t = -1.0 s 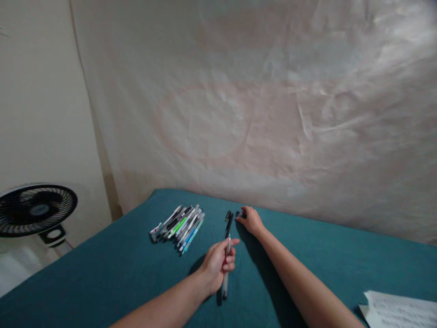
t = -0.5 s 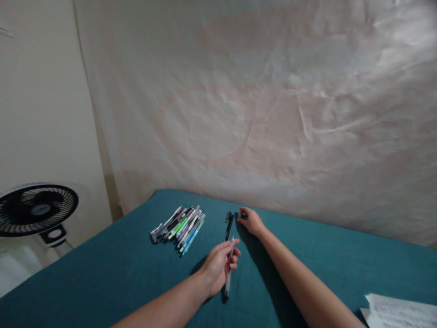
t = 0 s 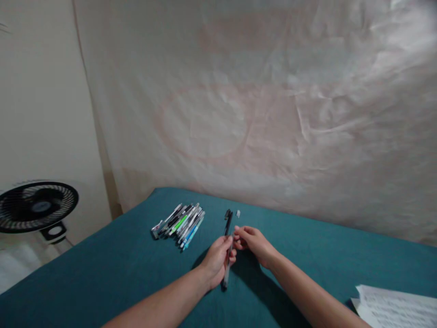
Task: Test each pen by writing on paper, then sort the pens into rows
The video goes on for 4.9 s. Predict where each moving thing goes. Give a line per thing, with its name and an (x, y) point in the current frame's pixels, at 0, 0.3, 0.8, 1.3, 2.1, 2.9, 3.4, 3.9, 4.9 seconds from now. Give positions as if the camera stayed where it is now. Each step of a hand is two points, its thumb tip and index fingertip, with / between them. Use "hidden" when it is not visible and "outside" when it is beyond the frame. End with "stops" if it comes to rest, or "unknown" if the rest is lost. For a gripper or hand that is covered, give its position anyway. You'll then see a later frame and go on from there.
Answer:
clear pen barrel: (229, 263) (229, 261) (243, 252) (220, 230) (221, 230) (223, 232) stops
left hand: (233, 237)/(236, 239) (236, 237)/(239, 241) (241, 241)/(246, 246) (223, 228)/(225, 231) stops
right hand: (237, 227)/(235, 236) (240, 231)/(240, 240) (246, 227)/(242, 234) (244, 231)/(239, 245) (242, 235)/(241, 245) (243, 238)/(243, 244) (245, 237)/(244, 246) (243, 239)/(242, 248) (244, 241)/(243, 243)

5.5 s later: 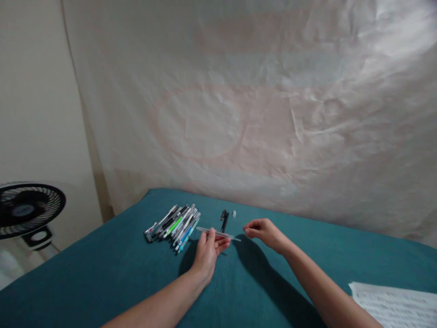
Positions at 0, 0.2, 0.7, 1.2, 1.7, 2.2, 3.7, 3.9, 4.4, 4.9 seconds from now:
clear pen barrel: (216, 233) (217, 233) (218, 233) (218, 233) (218, 233) (218, 233) (221, 236) (224, 237) (244, 228) (237, 229)
thin black ink refill: (236, 240) (237, 240) (237, 240) (237, 241) (237, 241) (237, 241) (235, 227) (235, 227) (235, 227) hidden
left hand: (216, 229)/(217, 234) (216, 229)/(217, 234) (216, 229)/(218, 234) (216, 229)/(218, 234) (217, 229)/(218, 233) (217, 229)/(218, 234) (220, 231)/(223, 236) (224, 232)/(226, 238) (224, 232)/(225, 234) (231, 239)/(230, 238)
right hand: (246, 231)/(245, 231) (239, 222)/(235, 220) (235, 217)/(232, 216) (238, 214)/(234, 209) (236, 215)/(232, 211) (234, 230)/(234, 236) (233, 235)/(236, 239) (229, 245)/(231, 250) (246, 232)/(249, 240) (241, 234)/(244, 242)

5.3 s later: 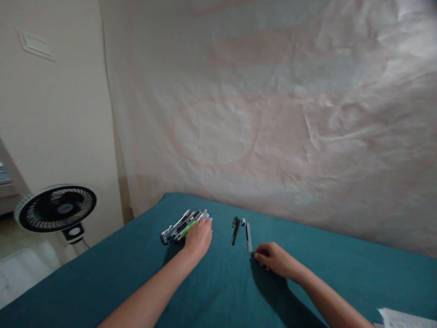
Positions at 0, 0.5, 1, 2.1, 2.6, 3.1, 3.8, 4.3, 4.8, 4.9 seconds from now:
teal pen: hidden (213, 233) (262, 268) (264, 261) stops
left hand: (212, 232)/(214, 231) (216, 235)/(214, 234) (271, 257)/(268, 257) (269, 261)/(267, 267) stops
right hand: (257, 256)/(257, 262) (259, 262)/(260, 267) (275, 240)/(272, 250) (279, 239)/(274, 240) (280, 237)/(279, 243) (279, 239)/(277, 243) (283, 236)/(276, 238) stops

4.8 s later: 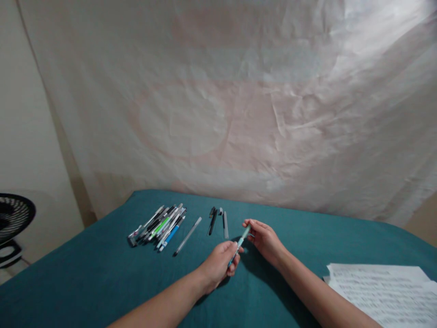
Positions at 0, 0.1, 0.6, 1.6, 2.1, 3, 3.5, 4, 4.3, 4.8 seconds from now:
pale green pen grip section: (247, 231) (247, 231) (251, 225) (262, 221) (248, 223) (233, 217) (228, 215) stops
white ink refill: hidden hidden (245, 234) (249, 236) (238, 228) (235, 225) (239, 227) (238, 226) (236, 225) (239, 216)
left hand: (238, 243)/(242, 251) (239, 243)/(242, 251) (238, 243)/(242, 252) (242, 248)/(244, 246) (233, 242)/(238, 243) stops
right hand: (251, 222)/(247, 223) (252, 222)/(247, 221) (254, 219)/(252, 222) (266, 213)/(263, 210) (252, 216)/(247, 211) (230, 209)/(230, 211) (233, 230)/(232, 230) (233, 237)/(227, 236) (238, 220)/(233, 223) (242, 205)/(239, 206)

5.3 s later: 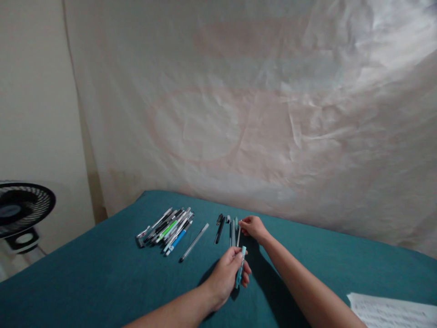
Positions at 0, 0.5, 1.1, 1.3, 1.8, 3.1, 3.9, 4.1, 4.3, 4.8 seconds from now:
teal pen: (241, 267) (237, 259) (243, 237) stops
translucent gray pen: (195, 242) (195, 242) (195, 242) (196, 241) (198, 239) (252, 266) (252, 269) (258, 273) (262, 275) (267, 271)
small clear pen cap: (207, 226) (207, 226) (207, 226) (207, 226) (207, 226) (255, 240) (254, 240) (255, 240) (255, 240) (259, 238)
left hand: (243, 253)/(246, 255) (238, 247)/(239, 249) (221, 234)/(221, 226) (211, 235)/(210, 227) (203, 235)/(204, 230) (251, 260)/(251, 268) (253, 260)/(253, 268) (256, 261)/(257, 268) (259, 261)/(261, 270) (265, 257)/(267, 265)
right hand: (238, 223)/(241, 225) (241, 236)/(241, 243) (244, 225)/(248, 228) (240, 225)/(244, 227) (243, 230)/(243, 230) (257, 240)/(249, 246) (256, 243)/(246, 245) (256, 243)/(249, 248) (258, 242)/(250, 251) (262, 236)/(255, 244)

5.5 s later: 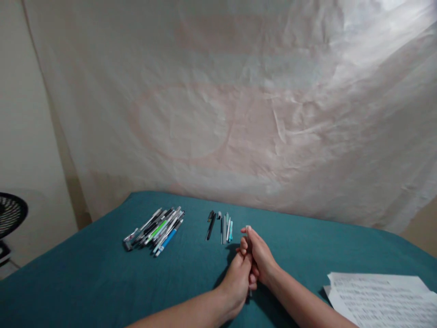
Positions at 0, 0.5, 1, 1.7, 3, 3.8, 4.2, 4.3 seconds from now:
small clear pen cap: (248, 229) hidden hidden (242, 217) (237, 216) stops
right hand: (251, 228)/(243, 231) (243, 216)/(241, 215) (236, 213)/(235, 215) (238, 220)/(236, 214) (230, 238)/(226, 233) (228, 242)/(224, 235) stops

